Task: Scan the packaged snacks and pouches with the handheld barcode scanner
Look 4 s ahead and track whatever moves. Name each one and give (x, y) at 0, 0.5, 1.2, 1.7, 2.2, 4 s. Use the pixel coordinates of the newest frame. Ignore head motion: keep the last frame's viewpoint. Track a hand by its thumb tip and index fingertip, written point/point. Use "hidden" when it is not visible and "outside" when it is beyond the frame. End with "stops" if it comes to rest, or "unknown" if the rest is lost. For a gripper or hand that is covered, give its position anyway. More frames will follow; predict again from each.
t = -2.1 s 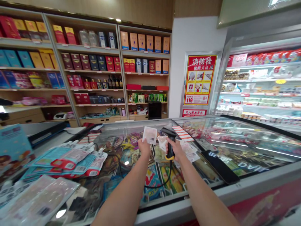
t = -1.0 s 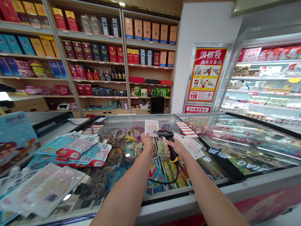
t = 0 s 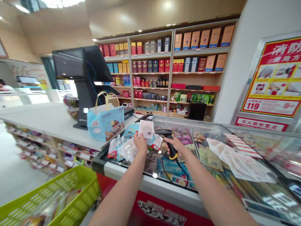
black and yellow barcode scanner: (169, 141) (152, 143) (206, 139) (222, 141) (220, 143) (189, 137)
clear white snack packet: (146, 129) (131, 140) stops
clear white snack packet: hidden hidden hidden (209, 141) (195, 132) hidden
left hand: (141, 134)/(140, 133) (128, 142)/(125, 133) (193, 140)/(195, 135) (209, 148)/(212, 144) (190, 133)/(189, 134) unknown
right hand: (163, 139)/(165, 141) (145, 141)/(149, 144) (199, 134)/(201, 138) (214, 136)/(216, 141) (214, 138)/(215, 141) (182, 133)/(184, 136)

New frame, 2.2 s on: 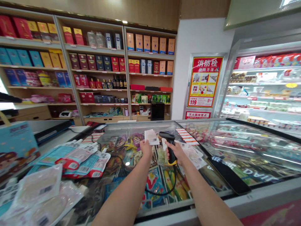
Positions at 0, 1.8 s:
black and yellow barcode scanner: (170, 145) (139, 149)
right hand: (164, 142)/(166, 144) (131, 147)/(135, 148)

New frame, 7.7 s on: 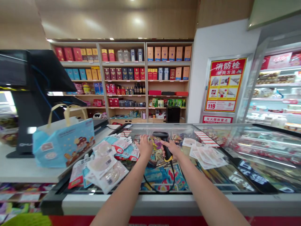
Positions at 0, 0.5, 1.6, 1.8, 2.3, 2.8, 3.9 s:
black and yellow barcode scanner: (166, 144) (195, 138) (195, 142) (193, 143) (192, 147) (191, 146) (138, 153)
clear white snack packet: hidden (186, 140) (174, 130) (174, 131) (173, 134) (173, 134) (108, 146)
left hand: (150, 141)/(149, 136) (184, 141)/(182, 140) (172, 133)/(174, 135) unknown
right hand: (159, 142)/(162, 144) (190, 134)/(191, 138) (189, 139)/(191, 142) (187, 140)/(190, 144) (186, 144)/(189, 147) (184, 144)/(188, 147) (131, 152)/(136, 152)

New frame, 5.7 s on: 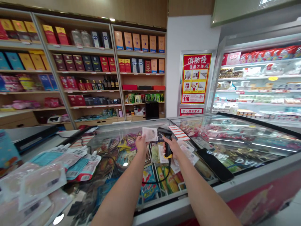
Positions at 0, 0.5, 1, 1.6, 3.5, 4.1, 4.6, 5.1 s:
black and yellow barcode scanner: (167, 141) (163, 147) (162, 149) (141, 151) (164, 140) (163, 144) (161, 147) (161, 148)
clear white snack packet: hidden (143, 140) (142, 140) (114, 144) (39, 185) stops
right hand: (162, 137)/(165, 140) (157, 146)/(160, 147) (156, 148)/(160, 149) (132, 150)/(138, 150) (158, 137)/(160, 139) (156, 143)/(160, 144) (154, 146)/(158, 147) (154, 147)/(158, 148)

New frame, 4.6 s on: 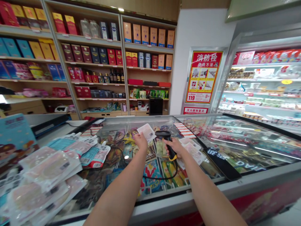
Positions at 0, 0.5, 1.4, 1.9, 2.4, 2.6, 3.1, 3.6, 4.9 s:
black and yellow barcode scanner: (168, 143) (168, 143) (128, 146) (97, 155) (126, 146) (151, 141) (175, 135) (174, 136) (169, 142)
clear white snack packet: (147, 132) (147, 132) (98, 139) (58, 155) (81, 185) stops
left hand: (140, 133)/(141, 134) (141, 133)/(141, 135) (88, 140)/(90, 141) (43, 158)/(38, 149) (100, 140)/(99, 133) (137, 139)/(135, 133) (174, 157)/(171, 150) (166, 149)/(166, 148) unknown
right hand: (161, 141)/(165, 142) (161, 141)/(165, 143) (119, 145)/(124, 146) (82, 157)/(93, 155) (117, 145)/(123, 146) (143, 139)/(147, 141) (170, 132)/(171, 135) (170, 132)/(170, 134) (163, 140)/(166, 141)

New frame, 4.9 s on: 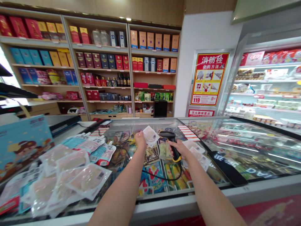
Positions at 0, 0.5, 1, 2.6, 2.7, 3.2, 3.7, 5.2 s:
black and yellow barcode scanner: (172, 144) (172, 145) (154, 147) (176, 136) (181, 136) (179, 136) (174, 137) (170, 145)
clear white snack packet: hidden hidden hidden hidden hidden (170, 152) (169, 154) (149, 135)
right hand: (166, 142)/(169, 143) (166, 143)/(168, 144) (148, 146)/(151, 146) (171, 133)/(173, 135) (176, 133)/(177, 136) (175, 132)/(175, 134) (170, 133)/(170, 135) (165, 144)/(167, 145)

